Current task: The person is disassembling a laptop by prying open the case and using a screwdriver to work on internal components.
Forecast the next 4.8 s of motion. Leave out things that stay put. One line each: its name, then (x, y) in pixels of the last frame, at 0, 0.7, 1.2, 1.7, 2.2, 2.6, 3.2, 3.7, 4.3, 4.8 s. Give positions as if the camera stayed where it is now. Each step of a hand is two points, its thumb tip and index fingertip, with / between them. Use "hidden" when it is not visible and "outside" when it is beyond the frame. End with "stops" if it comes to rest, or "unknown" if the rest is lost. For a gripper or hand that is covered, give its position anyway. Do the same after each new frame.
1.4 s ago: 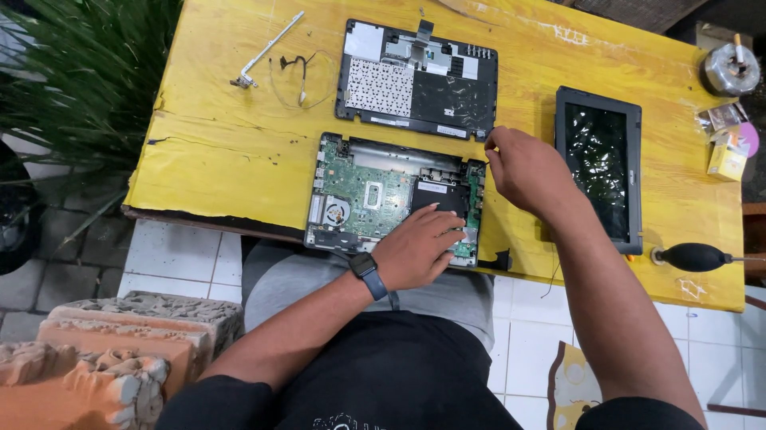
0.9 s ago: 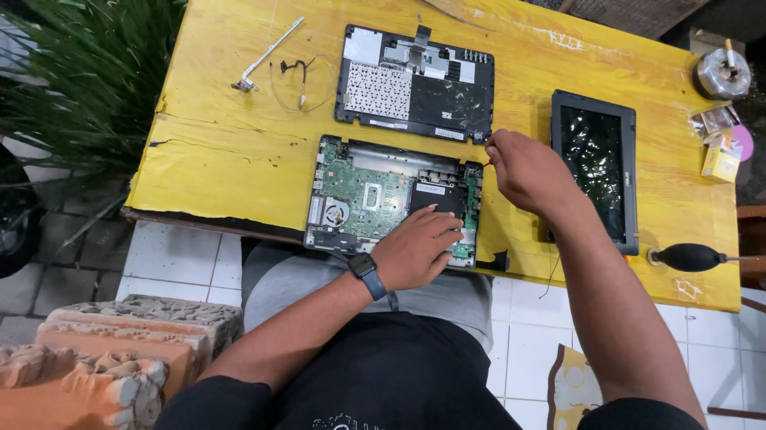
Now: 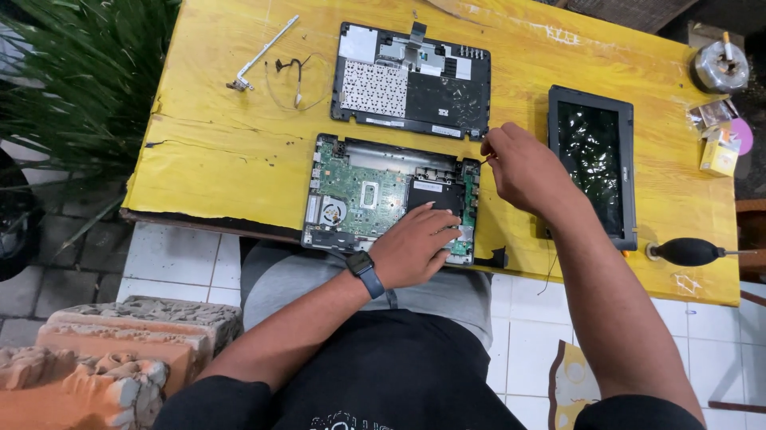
small red-handled screwdriver: (488, 159) (495, 160) (516, 155) (509, 177) (496, 172) (487, 169) (485, 164) stops
right hand: (489, 159)/(486, 149) (500, 163)/(499, 158) (508, 154)/(516, 152) (513, 159)/(509, 169) (483, 165)/(485, 169) (474, 165)/(480, 171) stops

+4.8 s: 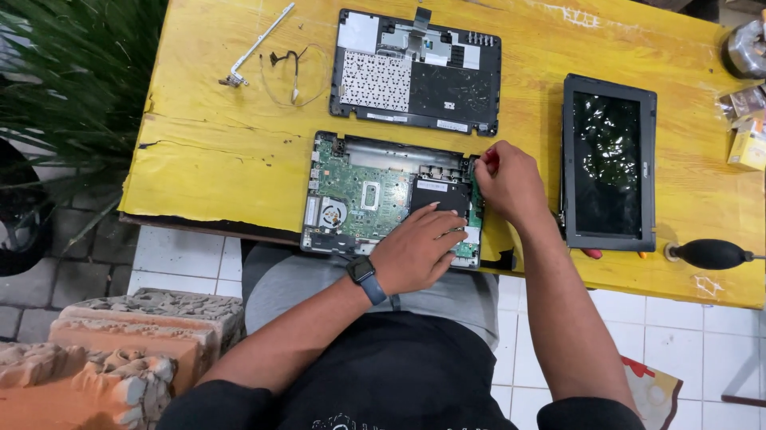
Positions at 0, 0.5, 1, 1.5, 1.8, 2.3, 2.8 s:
small red-handled screwdriver: (491, 161) (493, 163) (494, 158) (501, 158) (511, 142) (508, 153) (504, 153)
right hand: (480, 164)/(485, 164) (480, 166)/(486, 168) (482, 165)/(486, 167) (488, 165)/(488, 163) (508, 139)/(501, 146) (513, 144)/(507, 141) (504, 147)/(498, 147)

